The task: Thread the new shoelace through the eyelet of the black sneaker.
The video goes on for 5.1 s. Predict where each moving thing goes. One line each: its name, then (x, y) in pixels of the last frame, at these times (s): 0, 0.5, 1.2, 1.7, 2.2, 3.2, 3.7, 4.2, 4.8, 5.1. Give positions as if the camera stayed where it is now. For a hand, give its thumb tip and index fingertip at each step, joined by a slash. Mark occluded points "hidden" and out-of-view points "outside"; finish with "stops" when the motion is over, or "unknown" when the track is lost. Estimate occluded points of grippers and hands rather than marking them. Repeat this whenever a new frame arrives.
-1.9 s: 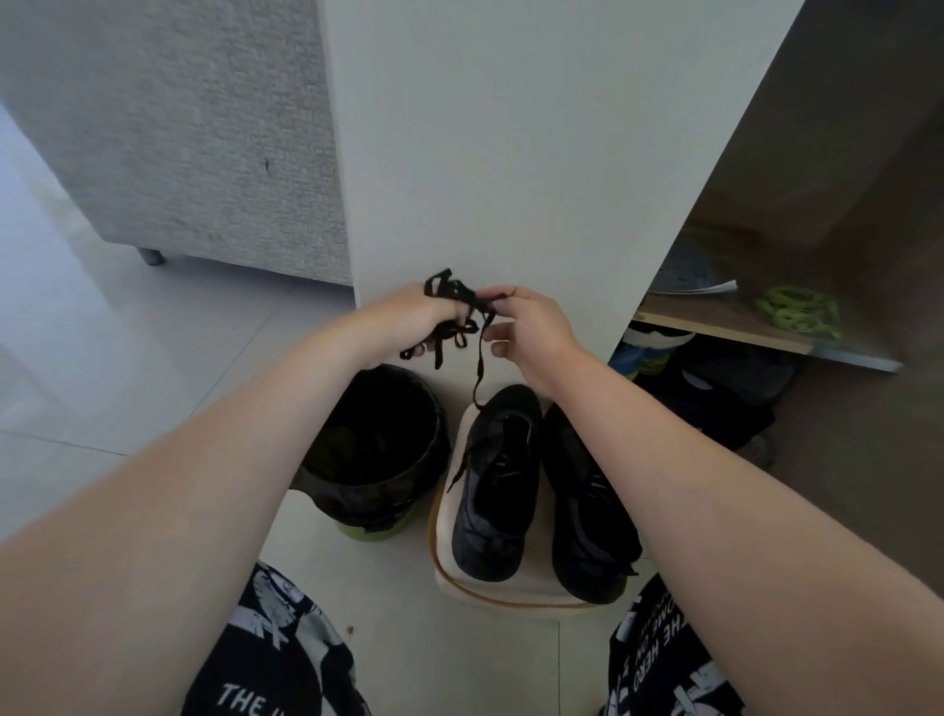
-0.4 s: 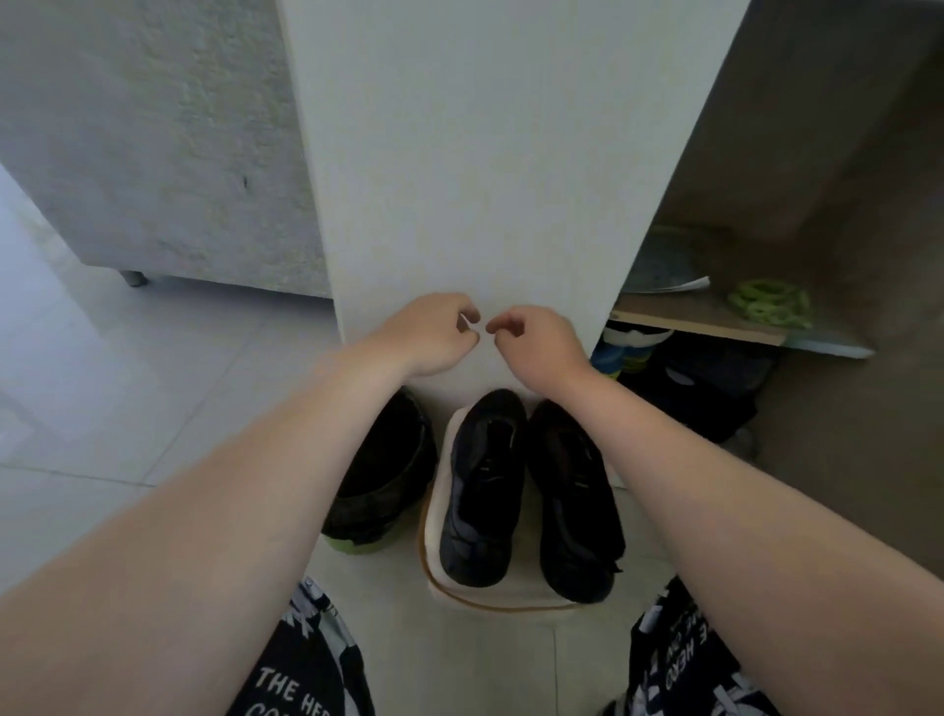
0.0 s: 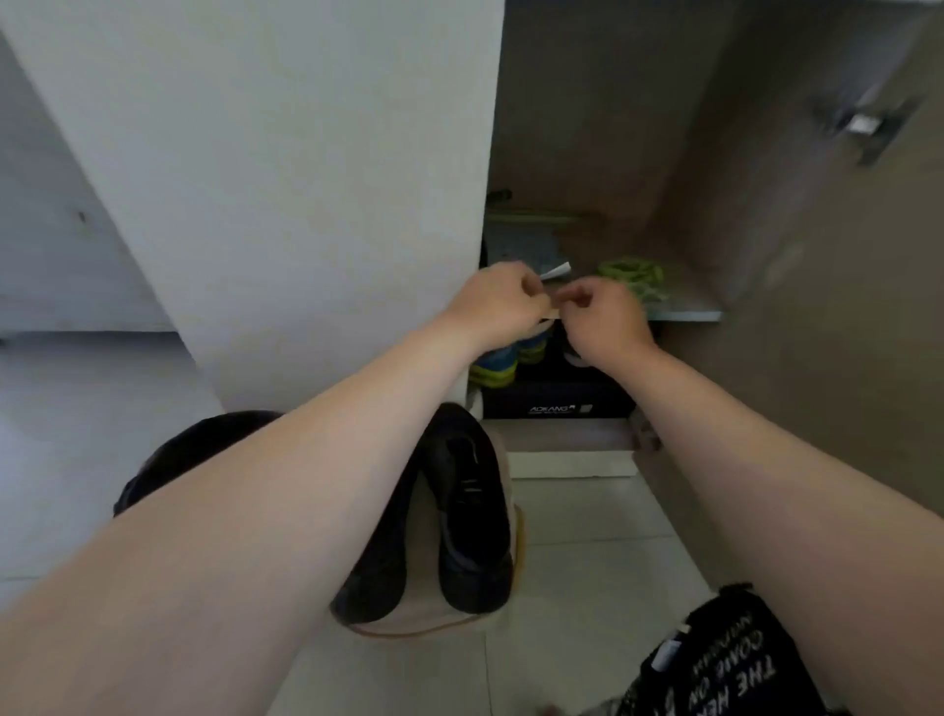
small clear plastic bag: (636, 275) (627, 275) (588, 304) (382, 396) (333, 389) (350, 420) (354, 423) (348, 375) (346, 387) (331, 361)
lime green shoelaces: (634, 278) (627, 279) (579, 318) (383, 410) (332, 407) (347, 438) (356, 433) (341, 387) (346, 395) (343, 364)
left hand: (542, 293)/(545, 297) (607, 276)/(625, 252) (583, 267)/(540, 294) (378, 373)/(374, 342) (311, 355)/(283, 337) (326, 377)/(337, 406) (332, 363)/(329, 392) (303, 333)/(314, 317) (337, 353)/(334, 356) (291, 351)/(278, 316)
right hand: (565, 302)/(550, 297) (641, 298)/(633, 264) (590, 331)/(596, 317) (404, 367)/(408, 328) (337, 376)/(343, 374) (351, 380)/(370, 379) (382, 384)/(361, 390) (366, 382)/(356, 367) (356, 391)/(369, 393) (365, 349)/(378, 348)

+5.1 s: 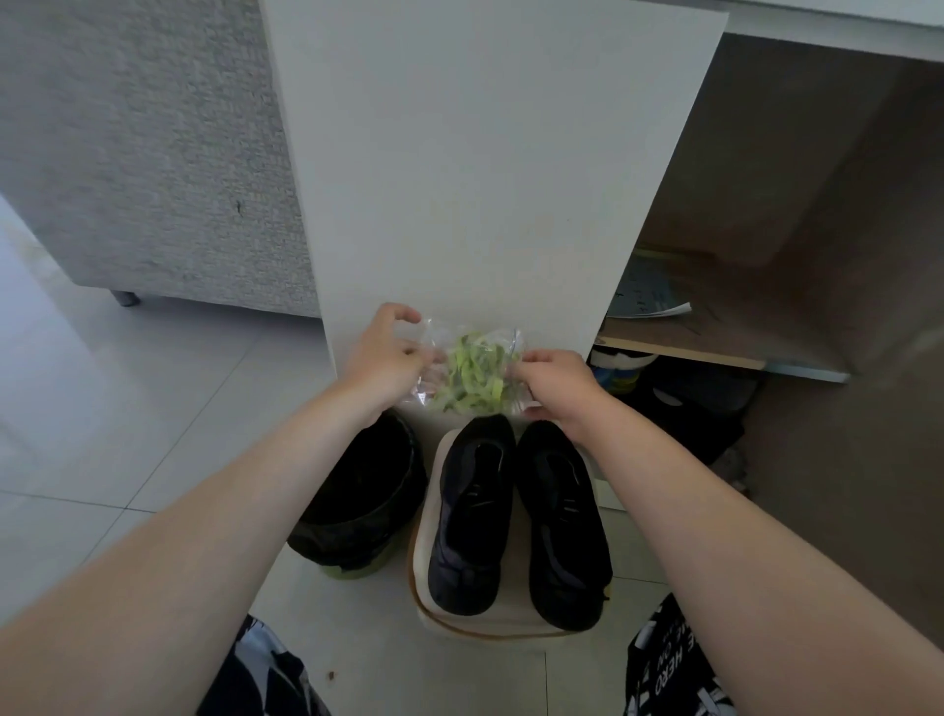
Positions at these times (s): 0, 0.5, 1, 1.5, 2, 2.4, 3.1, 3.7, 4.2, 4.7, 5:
small clear plastic bag: (469, 371) (443, 382) (363, 439) (362, 490) stops
lime green shoelaces: (476, 375) (476, 373) (461, 389) (471, 398) (524, 415) (540, 441) (531, 458) (512, 471) (500, 491) (523, 463) (516, 480)
left hand: (431, 356)/(427, 324) (410, 359)/(443, 356) (360, 440)/(340, 411) (444, 388)/(454, 377) (492, 358)/(501, 348) (538, 365)/(543, 379) (523, 350)/(536, 364) (440, 318)/(450, 327) (490, 362)/(478, 378) (496, 367)/(505, 388) (478, 384)/(492, 395)
right hand: (497, 363)/(505, 363) (485, 359)/(482, 366) (475, 365)/(466, 374) (473, 375)/(462, 377) (543, 413)/(547, 417) (564, 450)/(549, 455) (563, 427)/(529, 402) (533, 421)/(528, 447) (504, 461)/(502, 463) (552, 418)/(529, 407) (501, 436)/(492, 444)

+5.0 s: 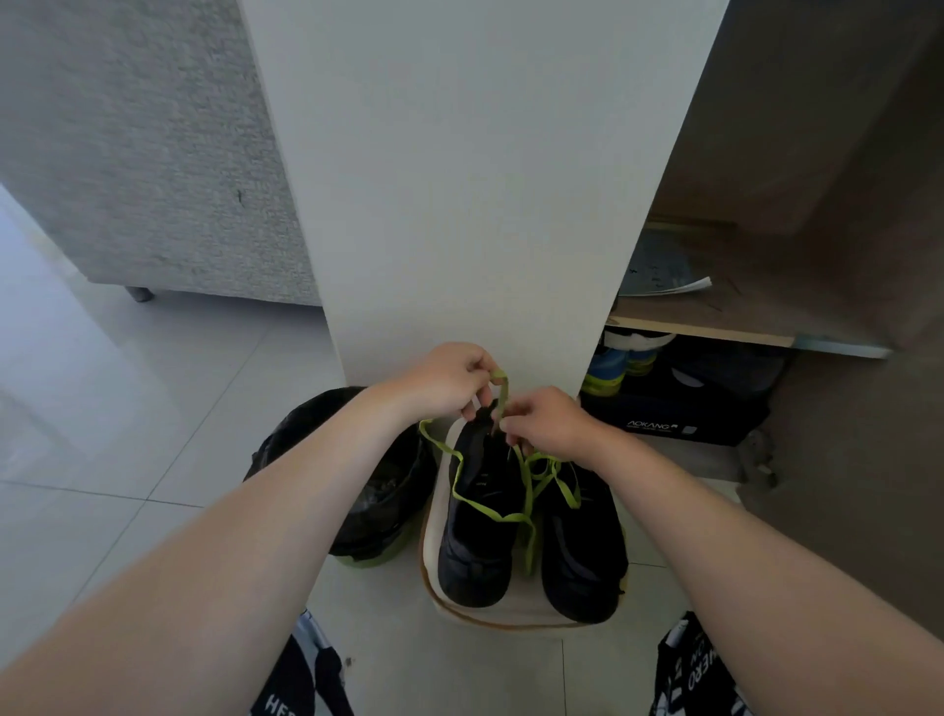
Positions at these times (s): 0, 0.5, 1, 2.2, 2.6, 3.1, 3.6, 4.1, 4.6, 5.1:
left hand: (480, 372)/(496, 383) (476, 375)/(485, 386) (473, 407)/(488, 418) (512, 437)/(505, 444) (518, 443)/(500, 443) (515, 434)/(499, 444) (513, 432)/(496, 439) (520, 431)/(496, 435) (504, 434)/(505, 459) (497, 442)/(506, 453)
right hand: (508, 425)/(498, 433) (539, 407)/(535, 424) (531, 404)/(527, 403) (522, 407)/(516, 424) (526, 437)/(523, 445) (535, 439)/(530, 446) (539, 433)/(528, 439) (533, 430)/(527, 432) (532, 423)/(524, 427) (512, 436)/(517, 441)

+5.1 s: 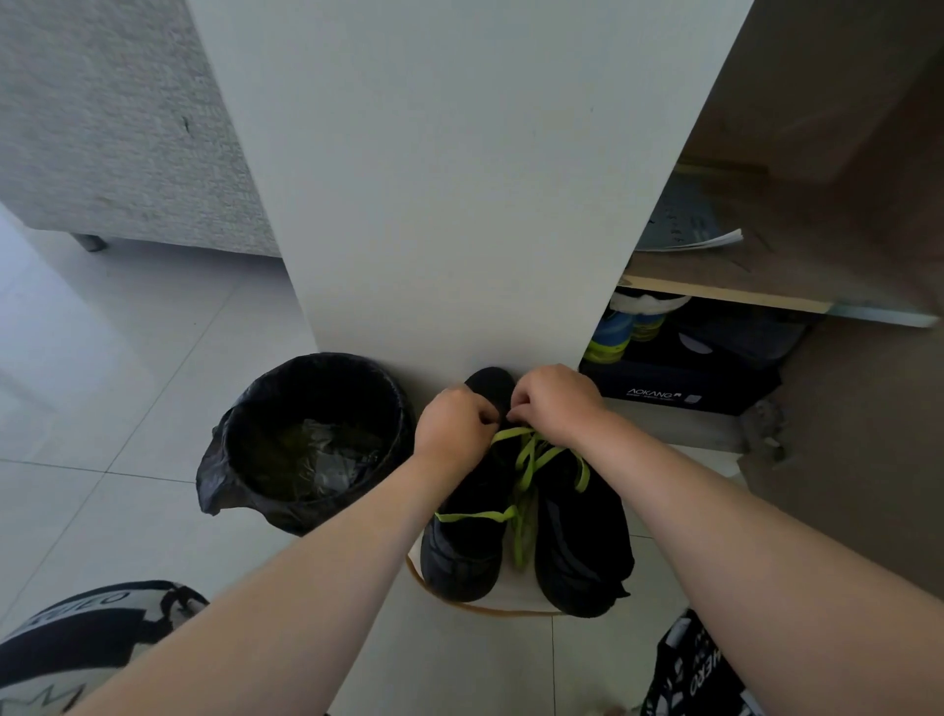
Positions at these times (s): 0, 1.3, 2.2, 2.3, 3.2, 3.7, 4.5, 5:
lime green shoelaces: (527, 453) (527, 460) (527, 464) (528, 464) (503, 448) (527, 437) (548, 433) (529, 464)
left hand: (490, 419)/(499, 430) (484, 422)/(491, 419) (487, 426)/(486, 419) (476, 419)/(482, 416) (443, 401)/(444, 411) (448, 402)/(449, 408) (451, 405)/(448, 405) (480, 402)/(467, 408)
right hand: (506, 411)/(512, 417) (512, 413)/(507, 422) (498, 433)/(507, 428) (497, 431)/(504, 421) (488, 431)/(500, 402) (502, 399)/(520, 405) (599, 415)/(610, 398) (485, 434)/(488, 396)

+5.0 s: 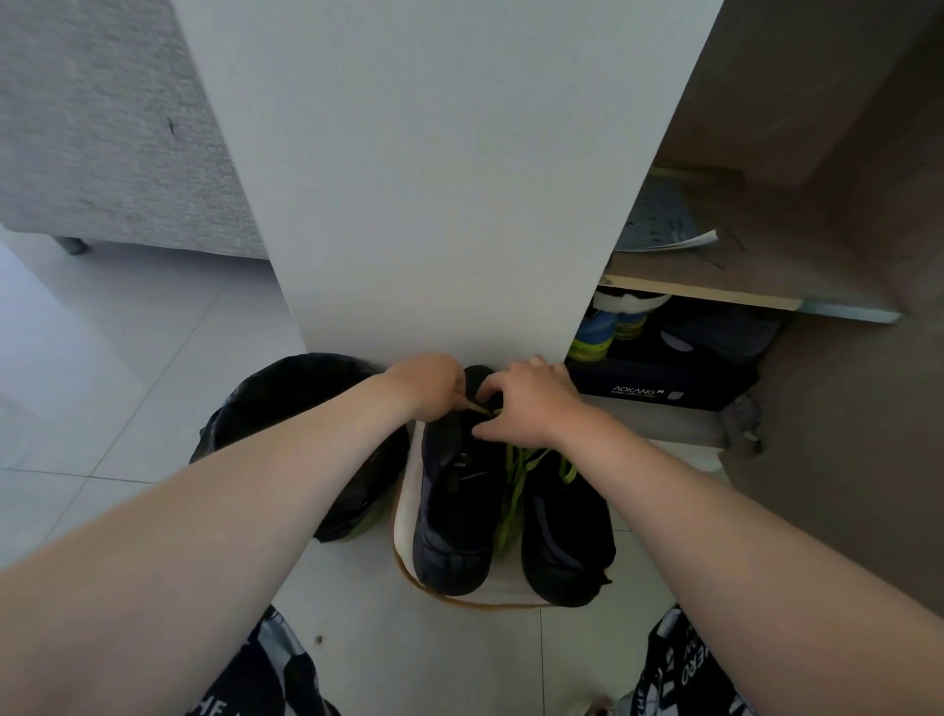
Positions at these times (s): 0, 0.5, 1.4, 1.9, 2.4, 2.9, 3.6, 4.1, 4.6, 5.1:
lime green shoelaces: (515, 459) (462, 409) (481, 410) (513, 428) (524, 432) (522, 408) (518, 388) (525, 400) (525, 353) (517, 376)
left hand: (467, 400)/(454, 406) (345, 382)/(342, 405) (434, 380)/(415, 385) (400, 357)/(424, 354) (505, 408)/(510, 403) (519, 347)/(510, 355) (484, 284)/(492, 295) (472, 344)/(495, 281) (456, 239)/(454, 276) (480, 263)/(502, 279)
right hand: (472, 431)/(475, 394) (492, 430)/(479, 396) (498, 430)/(482, 392) (518, 397)/(516, 405) (533, 403)/(526, 404) (532, 398)/(549, 397) (542, 395)/(557, 406) (525, 332)/(523, 373) (544, 359)/(527, 379) (515, 361)/(498, 354)

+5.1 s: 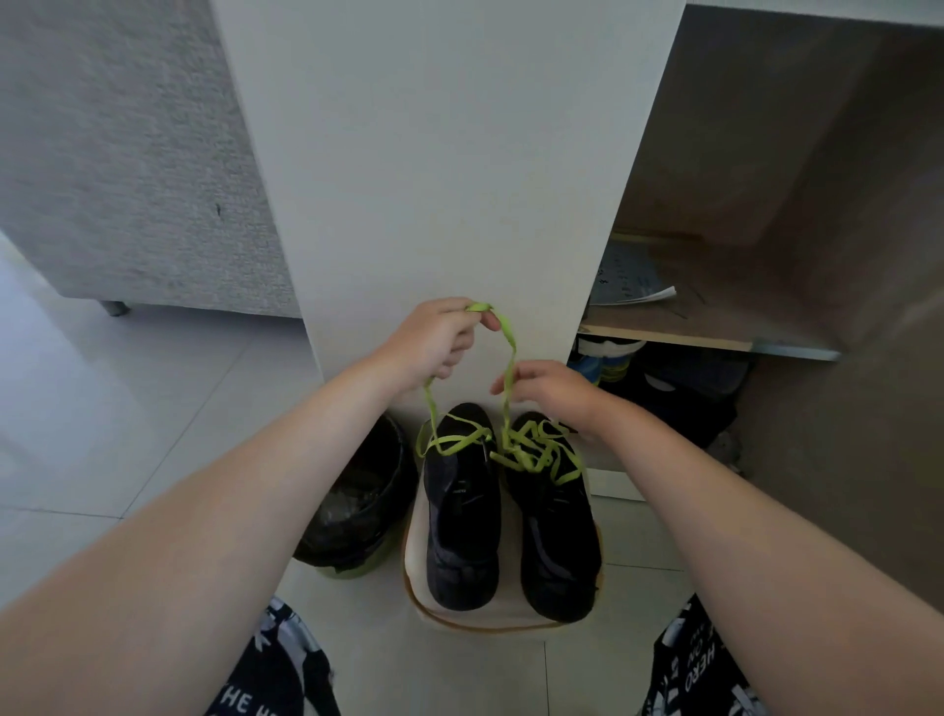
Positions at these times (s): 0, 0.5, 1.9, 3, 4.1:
lime green shoelaces: (507, 406) (511, 423) (508, 474) (500, 454) (469, 442)
left hand: (476, 316)/(493, 329) (465, 376)/(478, 391) (474, 472)/(473, 490) (452, 447)/(460, 428) (397, 382)/(389, 393)
right hand: (507, 396)/(493, 391) (535, 410)/(536, 425) (527, 439)/(530, 469) (502, 420)/(529, 430) (485, 456)/(475, 428)

